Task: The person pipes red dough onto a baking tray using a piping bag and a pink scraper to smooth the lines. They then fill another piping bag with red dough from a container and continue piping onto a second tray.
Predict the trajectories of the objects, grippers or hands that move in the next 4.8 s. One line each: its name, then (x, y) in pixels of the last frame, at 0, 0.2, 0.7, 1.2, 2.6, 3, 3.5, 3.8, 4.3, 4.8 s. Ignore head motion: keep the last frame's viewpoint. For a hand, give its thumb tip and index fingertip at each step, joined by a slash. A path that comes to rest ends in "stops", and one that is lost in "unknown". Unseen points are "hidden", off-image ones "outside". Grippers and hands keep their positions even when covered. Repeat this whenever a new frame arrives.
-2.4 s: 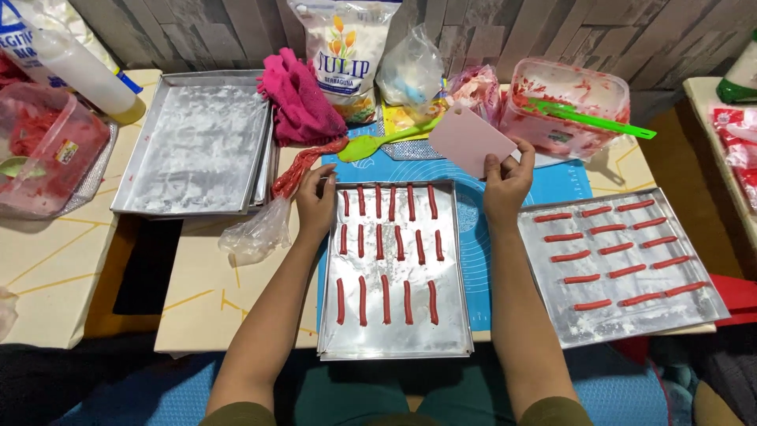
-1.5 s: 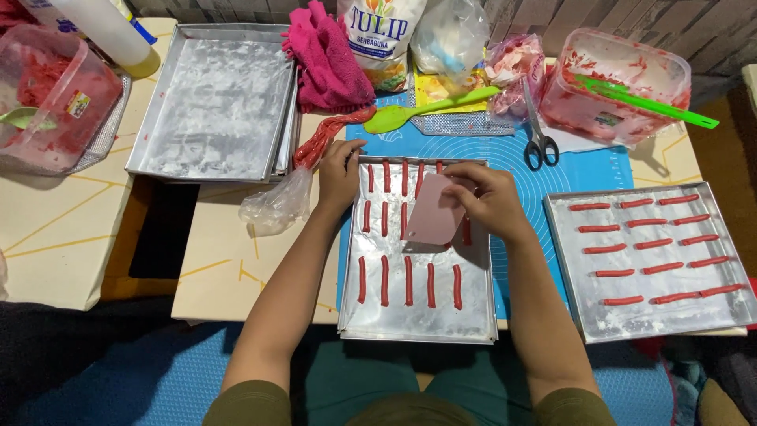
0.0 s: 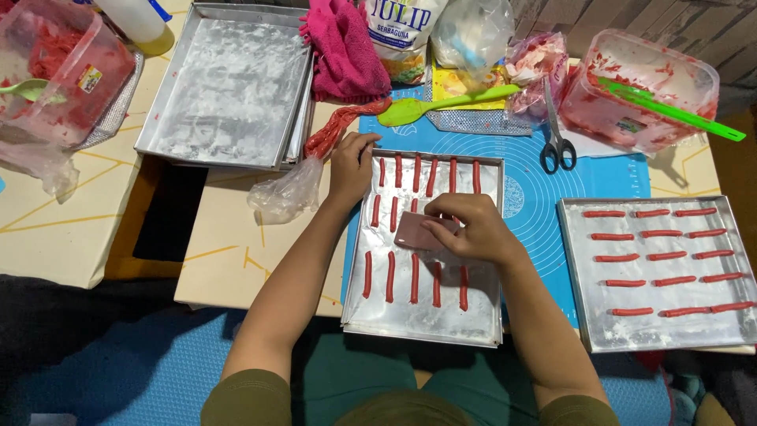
pink plastic dough scraper: (423, 232) (422, 232) (416, 228) (412, 221) (410, 227) (411, 227) (407, 220) (403, 227) stops
right hand: (426, 222)/(423, 219) (426, 225)/(420, 218) (420, 225)/(414, 212) (420, 221)/(418, 205) (425, 224)/(424, 208) (423, 221)/(423, 207) (422, 219)/(423, 203) (418, 227)/(418, 212) (418, 230)/(416, 215) (416, 230)/(413, 216)

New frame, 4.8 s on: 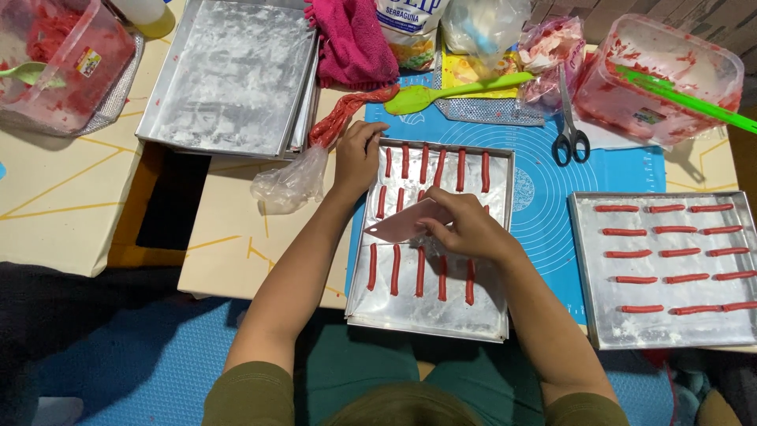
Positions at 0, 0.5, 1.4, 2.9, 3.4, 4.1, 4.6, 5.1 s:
pink plastic dough scraper: (406, 222) (415, 217) (404, 225) (397, 228) (397, 228) (396, 228) (400, 226) (422, 217)
right hand: (422, 223)/(419, 207) (431, 215)/(428, 202) (420, 221)/(410, 216) (419, 228)/(404, 224) (417, 229)/(403, 226) (417, 229)/(405, 227) (420, 226)/(406, 221) (444, 212)/(432, 202)

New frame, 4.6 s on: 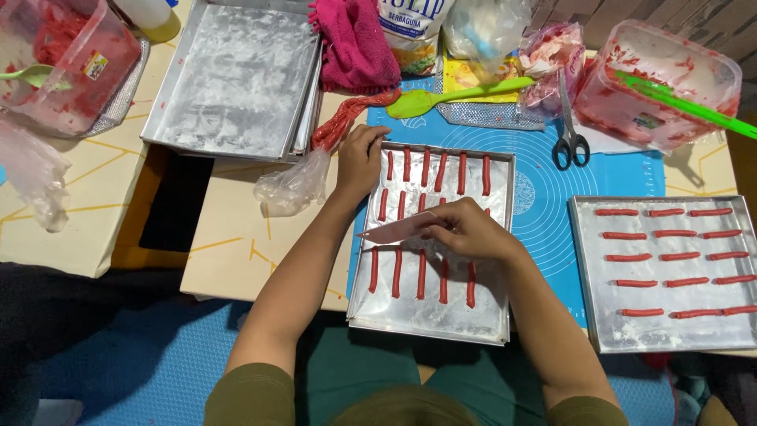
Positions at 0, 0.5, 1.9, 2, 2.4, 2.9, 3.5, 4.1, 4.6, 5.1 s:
pink plastic dough scraper: (401, 230) (423, 221) (436, 207) (474, 205) (483, 252) (469, 262) (498, 255) (556, 219) (549, 126) (547, 123)
left hand: (377, 138)/(390, 129) (376, 137)/(389, 129) (376, 137)/(388, 128) (375, 136)/(387, 129) (377, 137)/(389, 130) (376, 135)/(388, 128) (379, 137)/(388, 128) (379, 138)/(386, 129) (385, 146)/(373, 134) (374, 146)/(362, 153)
right hand: (421, 230)/(406, 225) (444, 216)/(433, 206) (463, 209)/(449, 201) (496, 211)/(495, 202) (498, 251)/(492, 251) (491, 254)/(483, 258) (524, 254)/(516, 260) (576, 227)/(592, 217) (566, 156)/(574, 133) (554, 151)/(563, 127)

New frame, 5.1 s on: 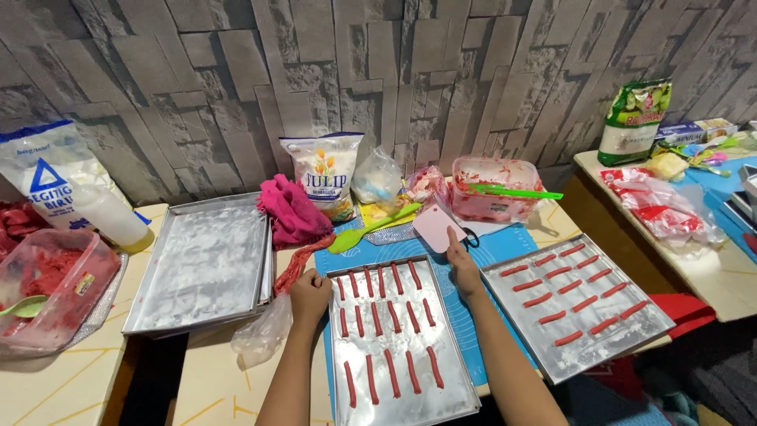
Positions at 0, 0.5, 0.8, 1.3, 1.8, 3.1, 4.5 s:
pink plastic dough scraper: (438, 228) (422, 239) (424, 246) (424, 246) (424, 246) (424, 246) (418, 228)
metal baking tray with red dough strips: (394, 340) (390, 335) (381, 317) (414, 316) (573, 302) (574, 289) (574, 289)
clear piping bag with red dough: (283, 288) (283, 288) (283, 288) (283, 288) (283, 288) (283, 288) (346, 280)
left hand: (325, 281)/(317, 289) (320, 277)/(316, 269) (304, 273)/(300, 266) (328, 273)/(323, 269) (369, 280)/(354, 255) (353, 274)/(356, 279) (354, 286)/(353, 259)
right hand: (450, 244)/(451, 228) (430, 256)/(438, 232) (450, 286)/(448, 267) (509, 333)/(502, 319) (665, 373)/(661, 358) (456, 277)/(449, 273) (424, 233)/(434, 225)

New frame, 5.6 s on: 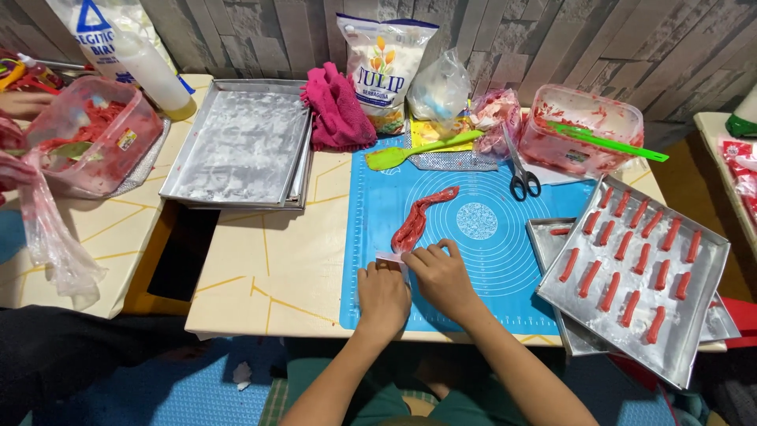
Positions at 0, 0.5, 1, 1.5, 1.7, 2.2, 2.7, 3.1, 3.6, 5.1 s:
pink plastic dough scraper: (395, 259) (392, 261) (414, 235) (389, 271) (388, 273) (404, 253) (382, 273) (391, 281) (385, 281) (393, 267)
clear piping bag with red dough: (408, 234) (409, 237) (406, 247) (410, 244) (404, 244) (404, 242) (406, 247) (405, 249) (401, 251) (398, 248)
left hand: (401, 280)/(395, 281) (396, 280)/(398, 286) (394, 284)/(398, 292) (394, 290)/(398, 298) (393, 293)/(396, 303) (391, 294)/(398, 299) (391, 298)/(396, 308) (392, 300)/(397, 309) (395, 306)/(402, 313) (391, 301)/(393, 304)
right hand: (414, 258)/(404, 260) (406, 262)/(406, 264) (424, 254)/(423, 232) (400, 270)/(404, 273) (396, 272)/(404, 273) (425, 260)/(415, 258) (394, 275)/(394, 275) (407, 283)/(405, 286) (397, 279)/(402, 280) (412, 263)/(404, 264)

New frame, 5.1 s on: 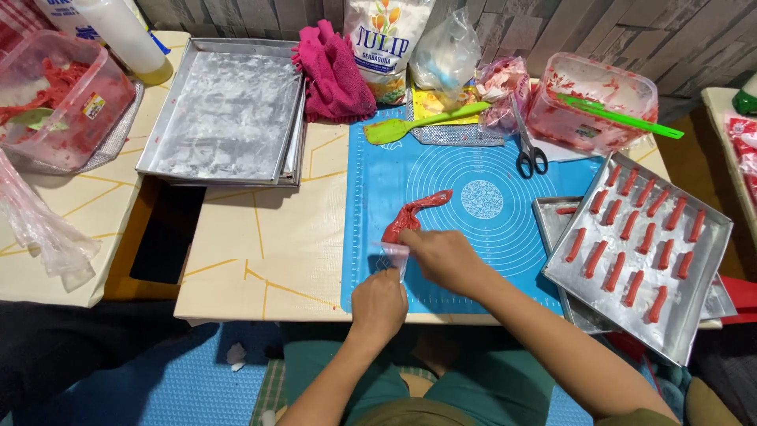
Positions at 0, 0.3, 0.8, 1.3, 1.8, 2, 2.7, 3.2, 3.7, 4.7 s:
pink plastic dough scraper: (394, 250) (379, 265) (378, 252) (392, 235) (388, 224) (388, 219) (387, 224) (381, 211) (391, 233) (409, 203)
clear piping bag with red dough: (400, 230) (401, 231) (403, 228) (413, 206) (413, 202) (411, 194) (409, 201) (404, 192) (406, 203) (410, 198)
left hand: (392, 284)/(393, 287) (395, 291)/(397, 286) (399, 283)/(394, 296) (401, 255)/(404, 267) (406, 253)/(406, 268) (407, 253)/(408, 264) (401, 256)/(401, 269) (401, 268)/(404, 278) (402, 267)/(402, 277) (397, 258)/(405, 267)
right hand: (415, 246)/(407, 247) (395, 260)/(396, 272) (402, 245)/(393, 254) (415, 233)/(408, 234) (409, 216)/(403, 223) (411, 217)/(405, 219) (409, 213)/(406, 226) (397, 212)/(394, 206) (414, 225)/(409, 233) (427, 206)/(417, 206)

